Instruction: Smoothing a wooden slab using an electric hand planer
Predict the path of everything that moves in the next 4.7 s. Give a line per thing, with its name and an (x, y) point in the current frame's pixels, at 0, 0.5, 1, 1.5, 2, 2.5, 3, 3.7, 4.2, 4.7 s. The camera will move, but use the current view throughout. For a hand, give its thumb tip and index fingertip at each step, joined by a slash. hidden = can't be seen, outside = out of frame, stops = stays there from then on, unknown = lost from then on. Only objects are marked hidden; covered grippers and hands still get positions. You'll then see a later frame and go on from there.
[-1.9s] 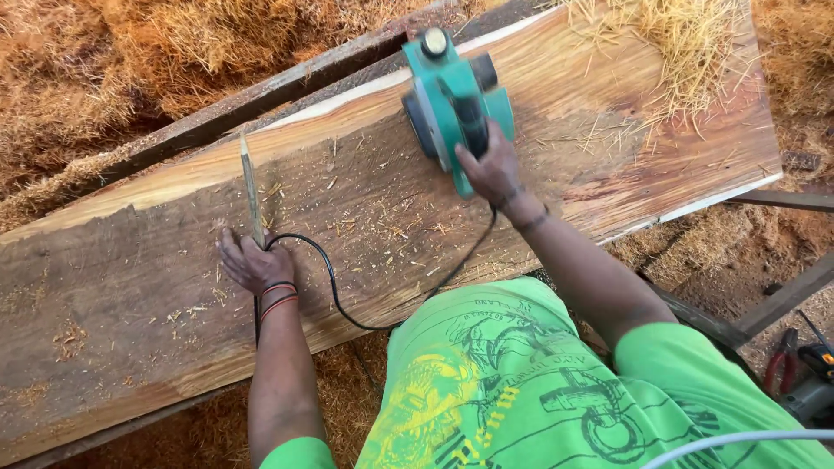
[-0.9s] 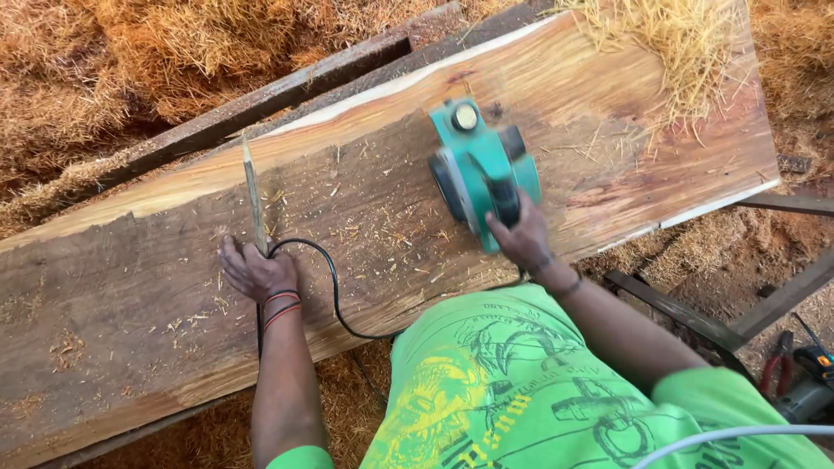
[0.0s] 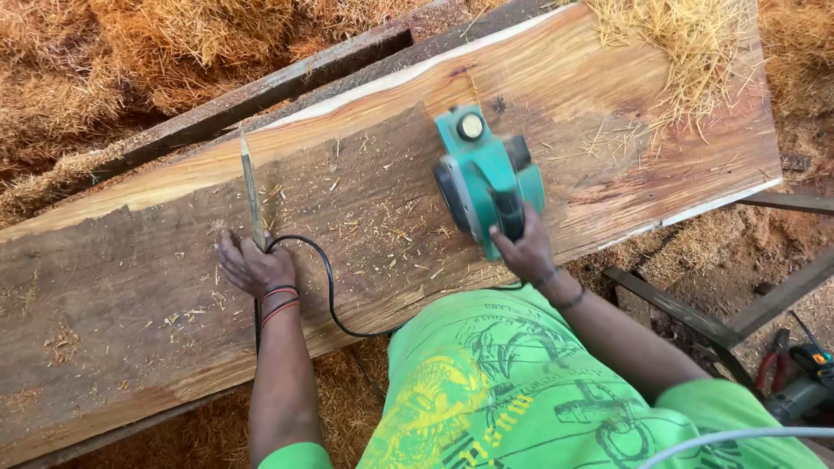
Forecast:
teal electric hand planer: (487, 180) (444, 68) (510, 156) (492, 90) (489, 92) (519, 154) (481, 66) (480, 73) (531, 187) (479, 52)
pointed wooden stick: (252, 189) (248, 192) (246, 189) (302, 183) stops
left hand: (266, 233)/(256, 245) (260, 234)/(254, 247) (265, 234)/(256, 241) (312, 230)/(294, 234) (312, 227)/(297, 237) (313, 226)/(299, 236) (311, 232)/(294, 232) (313, 228)/(298, 236) (317, 228)/(304, 236) (316, 240)/(291, 225)
right hand: (484, 227)/(501, 198) (441, 101)/(464, 72) (507, 197)/(528, 169) (488, 121)/(508, 97) (484, 120)/(506, 96) (530, 184)/(532, 164) (491, 86)/(491, 72) (489, 91)/(493, 83) (546, 225)/(540, 220) (484, 68)/(483, 76)

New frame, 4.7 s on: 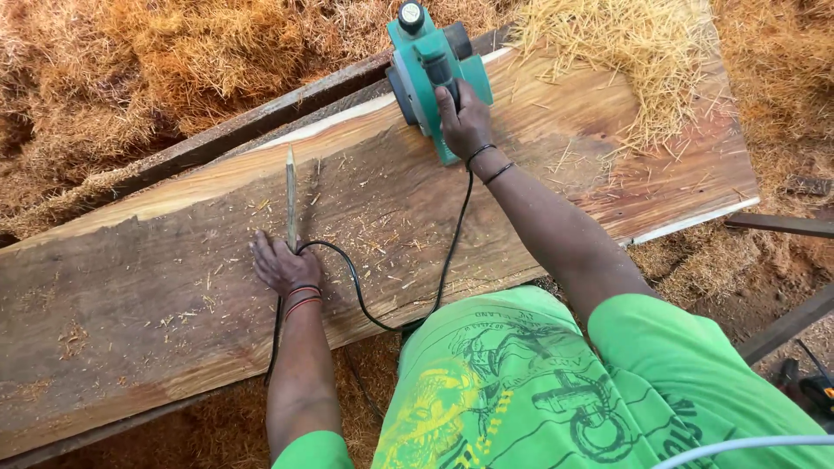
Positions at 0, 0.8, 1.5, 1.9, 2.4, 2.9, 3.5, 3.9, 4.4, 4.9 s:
teal electric hand planer: (437, 78) (470, 86) (495, 141) (477, 99) (478, 99) (510, 172) (470, 76) (517, 178) (475, 61) (519, 151)
left hand: (301, 250)/(278, 235) (296, 238)/(284, 247) stops
right hand: (440, 92)/(445, 99) (474, 104)/(482, 98) (505, 165)/(508, 156) (486, 115)/(487, 121) (489, 117)/(491, 111) (525, 198)/(524, 190) (480, 88)/(477, 93) (534, 211)/(534, 196) (486, 72)/(483, 84) (532, 184)/(537, 172)

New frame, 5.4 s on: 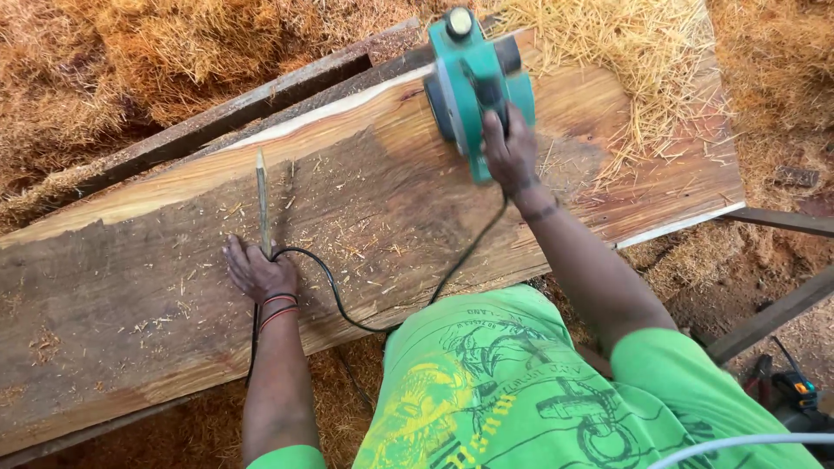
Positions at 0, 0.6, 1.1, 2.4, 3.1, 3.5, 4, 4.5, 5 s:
teal electric hand planer: (478, 91) (484, 112) (500, 142) (508, 139) (495, 178) (443, 75) (477, 191) (422, 78) (474, 194)
right hand: (491, 113)/(488, 122) (498, 132)/(497, 128) (515, 172)/(514, 170) (524, 170)/(525, 157) (493, 220)/(515, 195) (440, 109)/(463, 75) (476, 239)/(495, 207) (420, 109)/(443, 69) (474, 243)/(492, 213)

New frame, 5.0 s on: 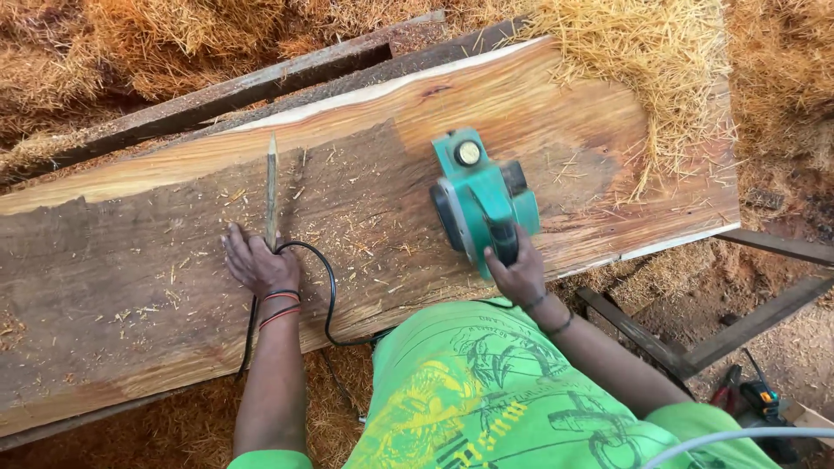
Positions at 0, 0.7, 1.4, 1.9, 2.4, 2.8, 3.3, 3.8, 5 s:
teal electric hand planer: (483, 199) (474, 168) (450, 75) (473, 170) (461, 118) (498, 176) (486, 103) (502, 144) (503, 64)
right hand: (480, 249)/(500, 219) (470, 216)/(494, 186) (444, 108)/(472, 72) (471, 215)/(493, 186) (457, 156)/(486, 123) (494, 221)/(516, 197) (479, 143)/(508, 110) (493, 185)/(524, 154) (489, 96)/(520, 62)

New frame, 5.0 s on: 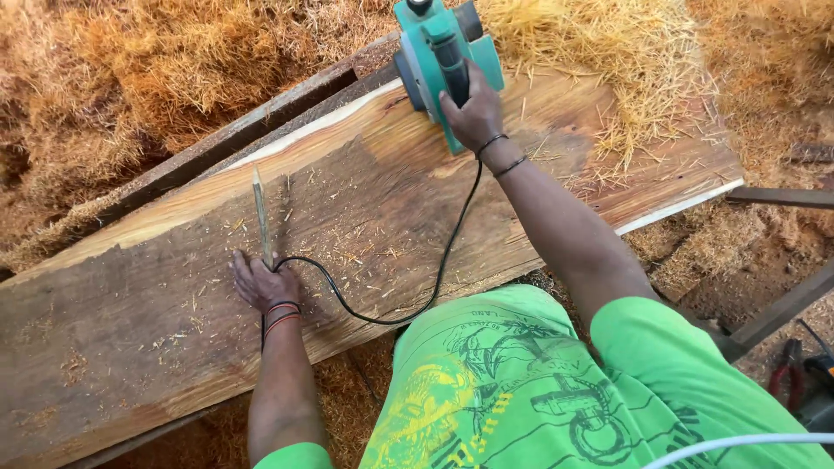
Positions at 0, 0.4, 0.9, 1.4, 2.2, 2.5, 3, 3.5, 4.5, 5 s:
teal electric hand planer: (447, 63) (510, 176) (455, 46) (523, 168) (528, 157) (509, 108) (517, 99) (514, 85) (521, 74) (521, 130)
right hand: (440, 95)/(463, 57) (503, 220)/(525, 188) (449, 74)/(467, 40) (521, 213)/(543, 183) (535, 193)/(546, 166) (514, 137)/(529, 111) (527, 126)/(528, 105) (525, 110)/(534, 90) (529, 95)/(532, 79) (538, 162)/(539, 147)

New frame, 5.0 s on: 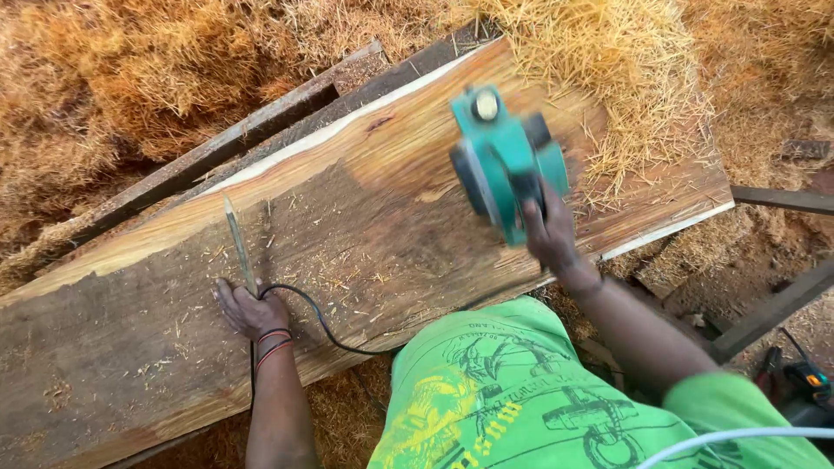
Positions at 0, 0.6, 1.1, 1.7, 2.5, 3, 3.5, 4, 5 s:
teal electric hand planer: (507, 162) (439, 71) (486, 195) (429, 107) (404, 101) (458, 222) (387, 113) (429, 218) (379, 202)
right hand: (524, 197)/(525, 178) (452, 84)/(450, 64) (505, 240)/(509, 210) (443, 126)/(440, 106) (410, 116)/(414, 95) (475, 264)/(481, 234) (395, 127)/(403, 102) (442, 256)/(451, 225) (392, 234)/(399, 209)

